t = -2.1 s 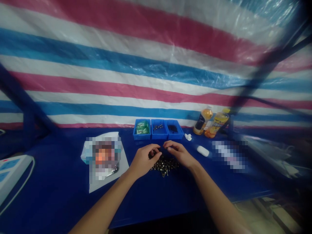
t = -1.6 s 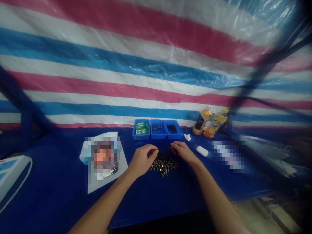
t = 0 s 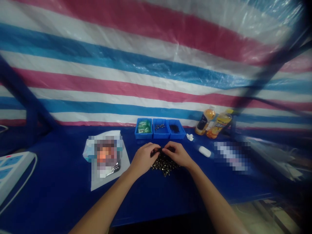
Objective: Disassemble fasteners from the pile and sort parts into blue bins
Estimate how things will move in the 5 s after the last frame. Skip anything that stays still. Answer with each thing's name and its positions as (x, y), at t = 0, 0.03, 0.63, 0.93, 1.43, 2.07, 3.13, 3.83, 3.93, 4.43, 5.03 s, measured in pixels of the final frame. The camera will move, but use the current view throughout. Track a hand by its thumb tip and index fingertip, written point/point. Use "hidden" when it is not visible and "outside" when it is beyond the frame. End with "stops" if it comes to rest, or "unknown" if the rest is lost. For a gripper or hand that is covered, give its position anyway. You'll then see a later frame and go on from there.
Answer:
bunch of small black fastener parts: (155, 152) (154, 152) (154, 154) (154, 152) (151, 151) (149, 149) (155, 154) (152, 153) (152, 152) (150, 152) (149, 149)
small black fastener: hidden hidden hidden hidden hidden (163, 150) (163, 149) (178, 143) (177, 142) hidden hidden
left hand: (158, 152)/(161, 149) (159, 153)/(162, 150) (161, 150)/(163, 150) (161, 152)/(161, 141) (158, 148)/(160, 146) (155, 146)/(158, 147) (163, 154)/(164, 148) (159, 148)/(161, 148) (159, 148)/(161, 149) (157, 147)/(159, 148) (153, 147)/(155, 148)
right hand: (163, 149)/(164, 152) (163, 150)/(164, 152) (164, 150)/(161, 153) (168, 148)/(167, 149) (179, 136)/(176, 138) (166, 152)/(162, 152) (167, 148)/(166, 152) (179, 137)/(180, 145) (177, 139)/(179, 147) (175, 140)/(173, 141) (160, 147)/(159, 148)

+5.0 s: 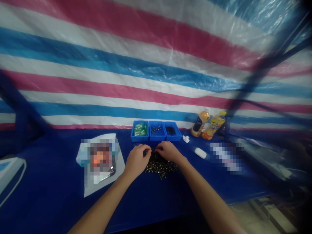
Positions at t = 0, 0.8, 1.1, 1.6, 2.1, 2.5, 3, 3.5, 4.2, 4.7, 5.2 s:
bunch of small black fastener parts: (146, 152) (147, 153) (147, 153) (152, 155) (151, 155) (150, 155) (148, 155) (146, 154) (146, 152) (148, 153) (148, 154)
small black fastener: (156, 150) (159, 148) (160, 144) (160, 149) (159, 150) (158, 150) (169, 146) hidden hidden hidden hidden
left hand: (150, 151)/(152, 151) (151, 152)/(153, 152) (151, 152)/(153, 152) (158, 155)/(158, 150) (157, 153)/(158, 151) (156, 153)/(157, 153) (154, 150)/(156, 153) (152, 149)/(154, 151) (151, 149)/(153, 150) (153, 151)/(155, 152) (153, 151)/(155, 152)
right hand: (157, 150)/(156, 151) (159, 150)/(157, 151) (162, 145)/(158, 143) (162, 148)/(161, 149) (160, 151)/(160, 149) (160, 150)/(159, 152) (172, 144)/(171, 148) (170, 142)/(169, 142) (165, 151)/(160, 150) (167, 145)/(168, 149) (175, 138)/(175, 143)

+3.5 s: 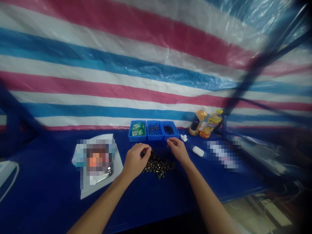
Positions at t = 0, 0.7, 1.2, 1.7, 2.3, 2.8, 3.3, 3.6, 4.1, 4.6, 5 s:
bunch of small black fastener parts: (143, 153) (143, 152) (145, 153) (145, 154) (142, 152) (144, 152) (150, 155) (148, 155) (145, 154) (147, 155) (148, 156)
small black fastener: hidden hidden hidden hidden (157, 152) (162, 150) (156, 150) (156, 148) (161, 149) (164, 147) (166, 147)
left hand: (149, 149)/(151, 150) (148, 149)/(150, 149) (150, 150)/(152, 151) (151, 150)/(152, 152) (147, 149)/(150, 149) (149, 150)/(151, 150) (155, 154)/(156, 151) (154, 152)/(155, 152) (151, 150)/(152, 147) (135, 142)/(132, 141) (153, 153)/(153, 151)
right hand: (167, 141)/(166, 141) (162, 150)/(158, 149) (164, 144)/(166, 148) (172, 137)/(172, 142) (161, 153)/(156, 153) (164, 150)/(161, 150) (157, 150)/(158, 153) (158, 149)/(156, 151) (164, 147)/(163, 150) (167, 144)/(167, 147) (168, 143)/(169, 147)

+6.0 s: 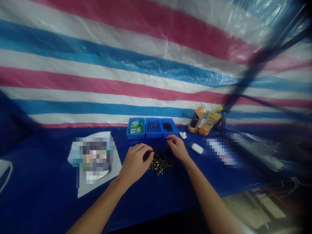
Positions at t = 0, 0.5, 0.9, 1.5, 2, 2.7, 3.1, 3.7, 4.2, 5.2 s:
small black fastener: hidden hidden hidden hidden hidden hidden (159, 152) (155, 153) (157, 150) (171, 135)
right hand: (168, 140)/(166, 139) (179, 138)/(176, 136) (171, 156)/(170, 156) (172, 146)/(166, 144) (170, 137)/(174, 144) (165, 146)/(162, 145) (161, 153)/(158, 153) (156, 156)/(156, 154) (158, 150)/(158, 154) (173, 134)/(172, 136)

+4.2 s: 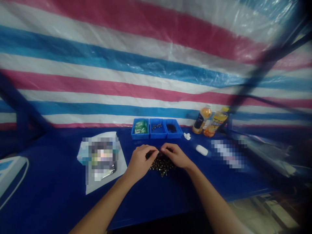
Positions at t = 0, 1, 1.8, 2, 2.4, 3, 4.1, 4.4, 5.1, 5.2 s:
small black fastener: (161, 150) (175, 135) hidden hidden hidden hidden hidden hidden hidden hidden
small black fastener: hidden hidden (165, 152) (165, 152) (165, 144) (160, 151) (173, 140) hidden hidden hidden
left hand: (157, 151)/(158, 151) (156, 151)/(159, 152) (155, 151)/(157, 151) (155, 151)/(157, 151) (156, 152)/(158, 152) (160, 156)/(161, 154) (156, 153)/(161, 150) (154, 151)/(160, 148) (159, 156)/(162, 151) (159, 156)/(162, 151)
right hand: (162, 150)/(162, 154) (177, 135)/(176, 137) (167, 154)/(164, 152) (168, 152)/(165, 152) (167, 146)/(167, 147) (162, 154)/(159, 150) (174, 137)/(174, 141) (170, 143)/(170, 144) (165, 150)/(163, 149) (163, 152)/(161, 152)

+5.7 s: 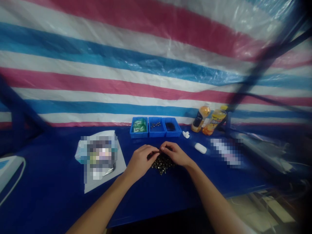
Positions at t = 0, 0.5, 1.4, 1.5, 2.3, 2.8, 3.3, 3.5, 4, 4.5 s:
small black fastener: (160, 150) (168, 141) hidden hidden hidden hidden hidden hidden hidden hidden
right hand: (162, 148)/(161, 152) (168, 140)/(169, 146) (170, 141)/(168, 139) (168, 146)/(165, 144) (170, 148)/(164, 147) (179, 148)/(172, 145) (173, 143)/(170, 143) (169, 146)/(168, 147) (169, 141)/(170, 147) (178, 137)/(181, 144)

